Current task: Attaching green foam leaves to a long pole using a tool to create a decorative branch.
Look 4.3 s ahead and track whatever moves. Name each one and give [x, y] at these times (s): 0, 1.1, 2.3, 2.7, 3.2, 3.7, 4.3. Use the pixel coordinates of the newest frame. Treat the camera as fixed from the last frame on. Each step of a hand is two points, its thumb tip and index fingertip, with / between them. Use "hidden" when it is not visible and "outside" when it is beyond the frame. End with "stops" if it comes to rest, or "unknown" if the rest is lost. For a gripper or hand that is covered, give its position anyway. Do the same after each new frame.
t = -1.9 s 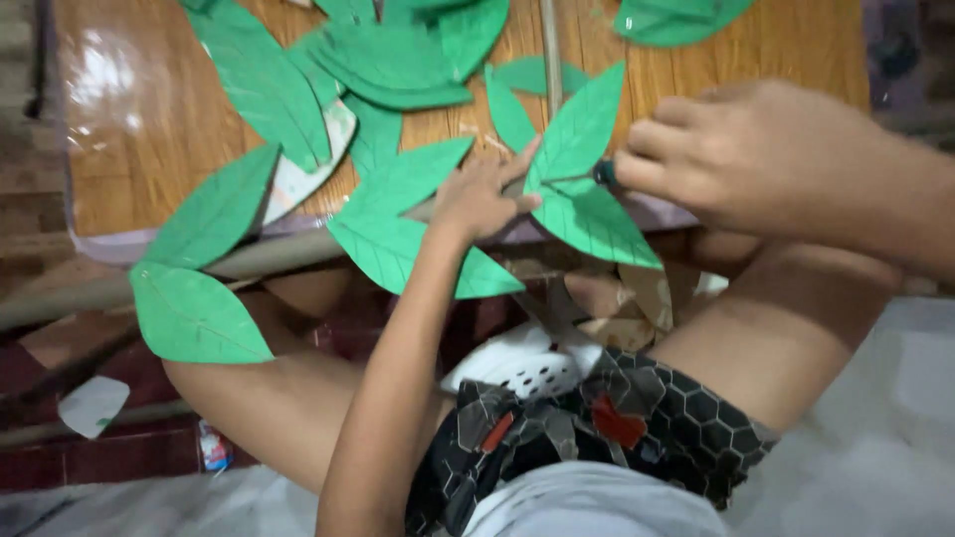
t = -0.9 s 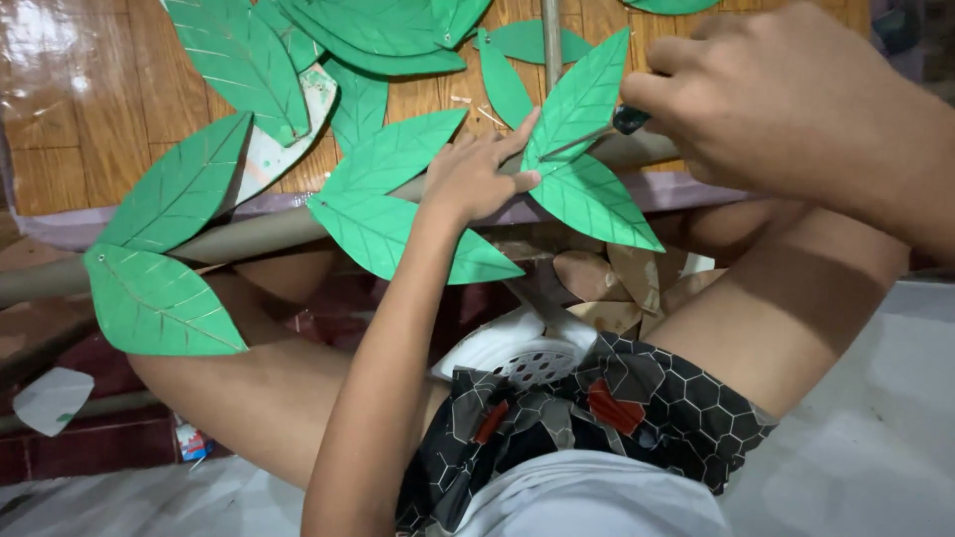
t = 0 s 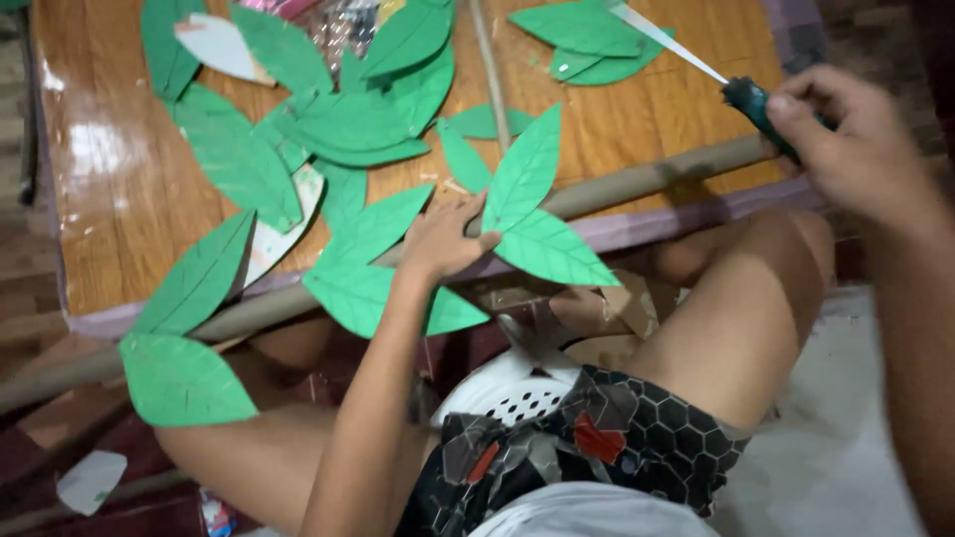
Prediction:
long pole with green foam leaves: [466, 231] [418, 209] [357, 198] [352, 199] [367, 200] [347, 199] [362, 195]
green-handled screwdriver: [731, 87] [728, 118] [671, 129] [666, 133] [665, 134] [625, 138] [621, 139]
left hand: [502, 230]/[488, 195] [425, 225]/[420, 201] [165, 197]/[81, 182] [162, 202]/[71, 180] [199, 185]/[165, 168] [307, 178]/[259, 144] [400, 133]/[388, 123]
right hand: [771, 101]/[770, 110] [716, 137]/[718, 129] [674, 155]/[679, 157] [649, 146]/[654, 142] [666, 163]/[683, 155] [633, 167]/[646, 152] [628, 165]/[646, 164]

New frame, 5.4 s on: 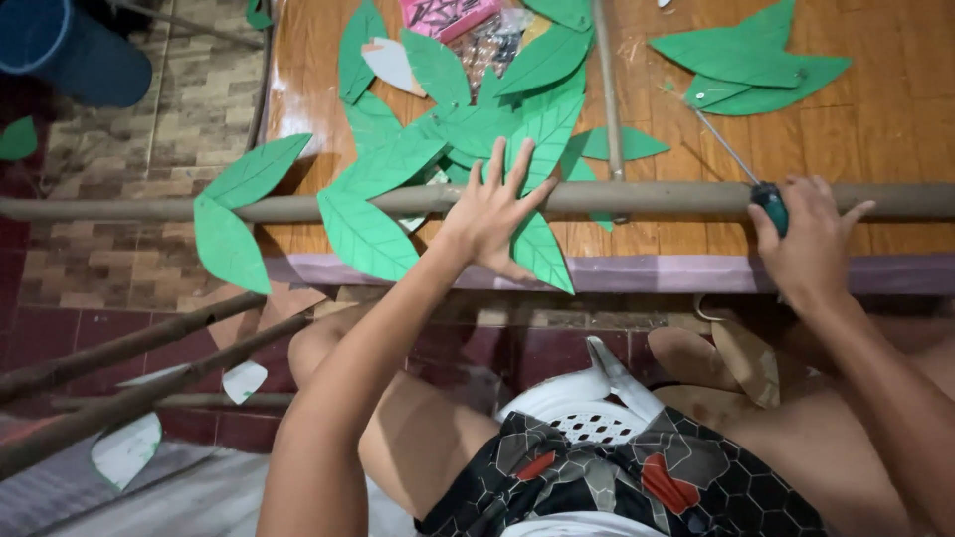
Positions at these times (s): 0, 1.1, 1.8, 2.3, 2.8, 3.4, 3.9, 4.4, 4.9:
long pole with green foam leaves: [455, 200] [458, 195] [456, 202] [460, 200] [463, 199] [463, 202] [476, 201] [428, 206] [397, 232]
green-handled screwdriver: [754, 180] [754, 180] [757, 184] [757, 189] [758, 191] [756, 192] [760, 193] [693, 200] [651, 207]
left hand: [539, 286]/[557, 175] [529, 143]/[510, 165] [525, 267]/[533, 156] [569, 193]/[527, 133] [560, 155]/[515, 147] [505, 139]/[496, 108] [635, 226]/[619, 170] [572, 227]/[561, 191] [535, 246]/[523, 210]
right hand: [757, 211]/[775, 199] [757, 208]/[777, 189] [759, 215]/[778, 200] [758, 218]/[782, 200] [759, 220]/[780, 209] [756, 220]/[778, 206] [756, 219]/[779, 198] [691, 217]/[722, 204] [647, 226]/[668, 209]

